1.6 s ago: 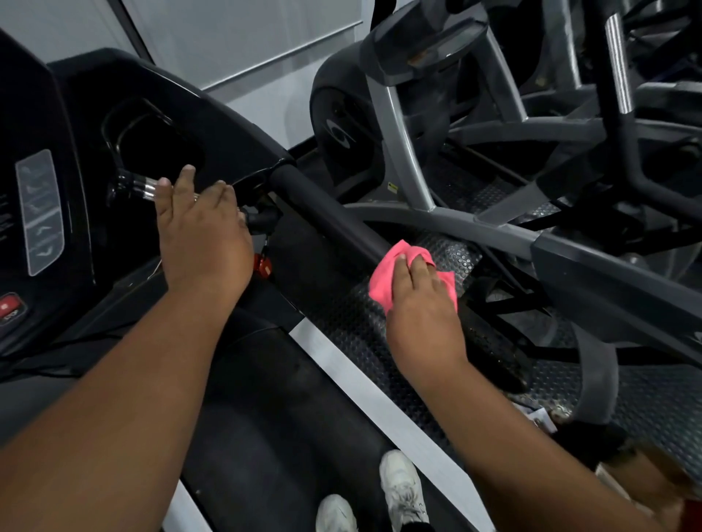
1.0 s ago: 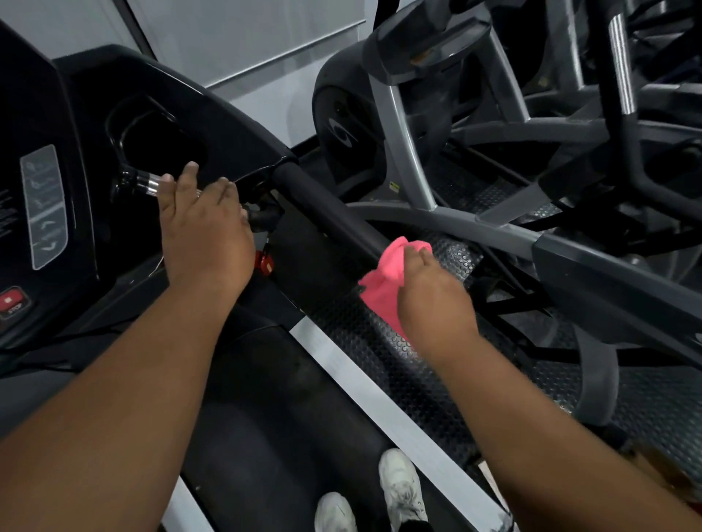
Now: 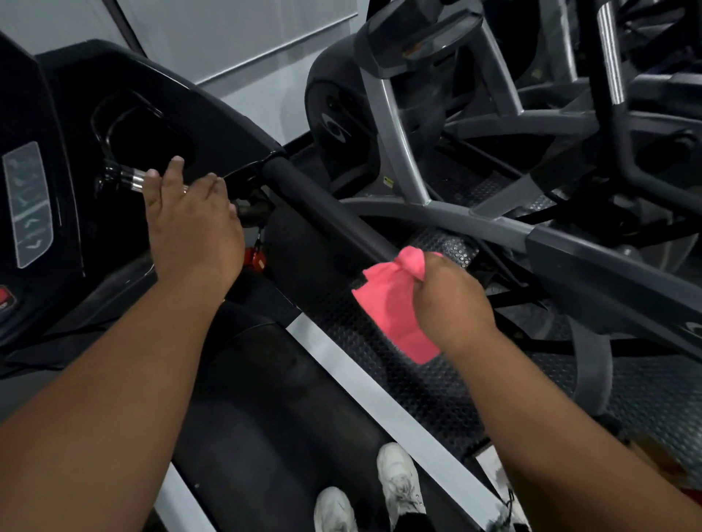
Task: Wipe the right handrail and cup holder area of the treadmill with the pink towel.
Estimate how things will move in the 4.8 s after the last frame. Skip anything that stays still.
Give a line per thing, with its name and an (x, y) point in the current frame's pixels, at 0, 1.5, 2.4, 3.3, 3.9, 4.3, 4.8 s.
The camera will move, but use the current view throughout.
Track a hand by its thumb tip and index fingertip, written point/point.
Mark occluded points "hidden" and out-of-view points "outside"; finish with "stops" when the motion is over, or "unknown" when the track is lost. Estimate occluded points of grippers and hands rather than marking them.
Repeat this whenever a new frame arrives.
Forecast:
pink towel: (399, 301) (416, 292) (410, 288) (409, 288) (413, 288) (431, 297) (429, 296)
left hand: (228, 201)/(211, 184) (228, 203)/(213, 182) (349, 247)/(357, 218) stops
right hand: (428, 280)/(415, 268) (426, 308)/(423, 263) (421, 303)/(412, 263) (419, 307)/(414, 265) (428, 309)/(421, 268) (436, 338)/(429, 286) (435, 337)/(432, 290)

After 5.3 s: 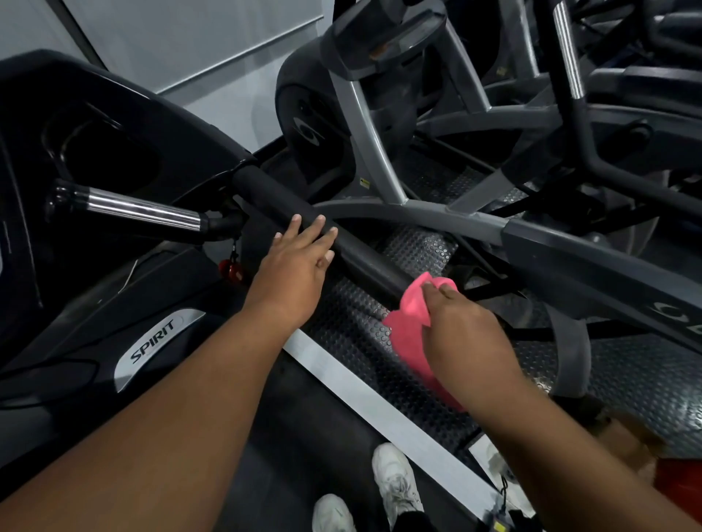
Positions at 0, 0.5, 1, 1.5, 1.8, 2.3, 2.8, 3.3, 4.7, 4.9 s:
pink towel: (419, 325) (457, 329) (402, 309) (446, 328) (447, 330) (440, 331) (434, 329) (432, 337) (446, 328) (413, 306)
right hand: (438, 322)/(425, 288) (454, 386)/(452, 323) (426, 306)/(416, 269) (444, 377)/(434, 318) (452, 361)/(458, 305) (453, 363)/(462, 305) (448, 356)/(456, 302) (443, 333)/(449, 296) (452, 364)/(445, 311) (420, 334)/(424, 282)

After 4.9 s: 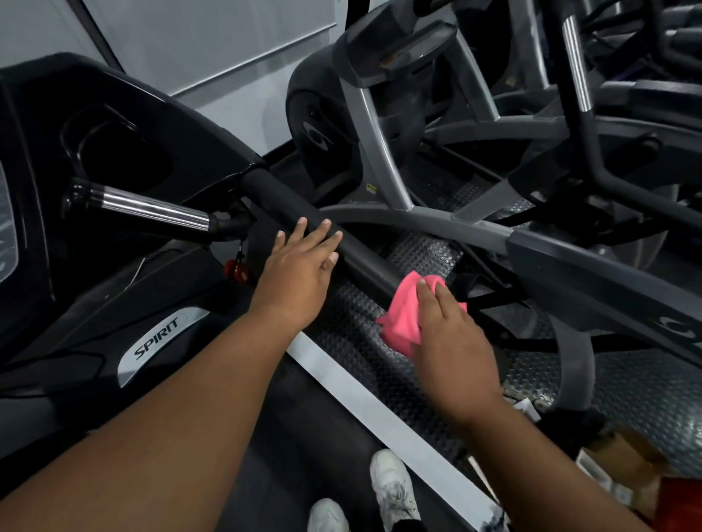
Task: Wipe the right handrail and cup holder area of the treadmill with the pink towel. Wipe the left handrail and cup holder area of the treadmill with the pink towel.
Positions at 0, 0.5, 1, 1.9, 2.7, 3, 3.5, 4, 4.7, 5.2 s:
pink towel: (415, 312) (426, 316) (421, 319) (204, 170) outside outside outside outside outside outside
left hand: (330, 252)/(338, 230) (330, 252)/(337, 229) (331, 254)/(339, 231) (31, 117)/(26, 80) unknown
right hand: (421, 340)/(426, 288) (424, 361)/(422, 299) (413, 372)/(412, 304) (216, 145)/(189, 117) unknown

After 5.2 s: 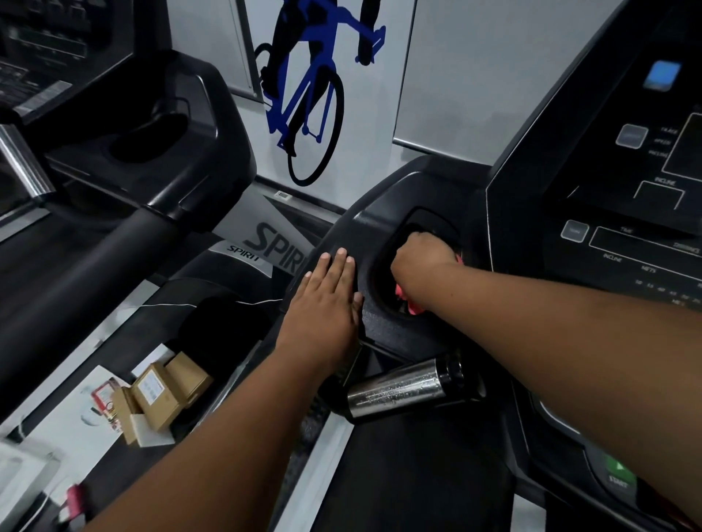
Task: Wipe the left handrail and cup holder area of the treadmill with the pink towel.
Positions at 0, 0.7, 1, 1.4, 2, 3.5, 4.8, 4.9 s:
pink towel: (412, 294) (383, 271) (384, 270) (407, 288) (382, 253) (393, 278) (395, 273) (401, 284)
right hand: (408, 293)/(413, 280) (393, 252)/(380, 244) (395, 248)/(391, 249) (415, 291)/(404, 279) (403, 229)/(398, 212) (403, 275)/(399, 268) (407, 284)/(408, 279) (403, 288)/(404, 280)

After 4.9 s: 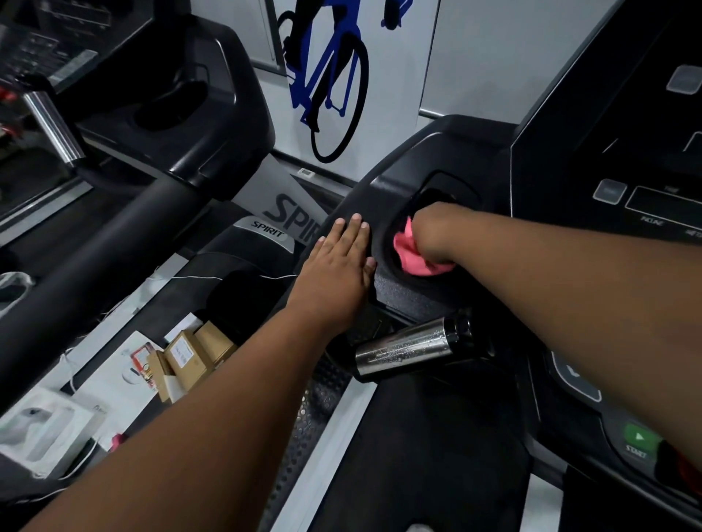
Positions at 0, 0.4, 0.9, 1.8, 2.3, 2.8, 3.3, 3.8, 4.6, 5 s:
pink towel: (417, 251) (406, 238) (418, 251) (352, 390) (367, 348) (374, 359) (372, 354) (368, 363) (394, 356) (402, 363)
left hand: (371, 254)/(363, 218) (371, 255)/(362, 219) (367, 255)/(362, 219) (295, 358)/(288, 311) (269, 381)/(274, 320) (280, 378)/(275, 324) (288, 378)/(277, 326) (284, 377)/(277, 325) (285, 366)/(281, 317) (324, 392)/(326, 341)
right hand: (418, 255)/(420, 247) (419, 227)/(412, 240) (414, 238)/(425, 247) (391, 354)/(353, 332) (370, 381)/(377, 333) (373, 374)/(380, 316) (374, 368)/(381, 319) (369, 368)/(375, 326) (388, 399)/(385, 341) (399, 409)/(393, 347)

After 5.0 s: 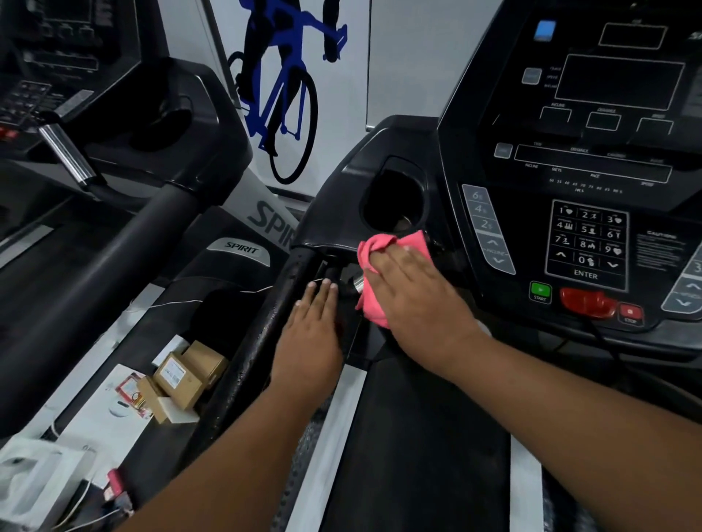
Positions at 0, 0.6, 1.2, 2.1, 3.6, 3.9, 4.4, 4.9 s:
pink towel: (387, 270) (370, 275) (397, 260) (359, 308) (343, 282) (399, 227) (368, 266) (359, 278)
left hand: (333, 320)/(329, 282) (344, 313)/(335, 281) (332, 329)/(328, 279) (337, 318)/(339, 289) (330, 341)/(320, 303) (330, 336)/(316, 306) (333, 335)/(319, 305) (331, 349)/(310, 322)
right hand: (390, 297)/(379, 265) (367, 286)/(370, 262) (400, 278)/(391, 249) (343, 282)/(350, 283) (340, 309)/(332, 293) (395, 260)/(397, 242) (375, 295)/(368, 255) (380, 318)/(362, 274)

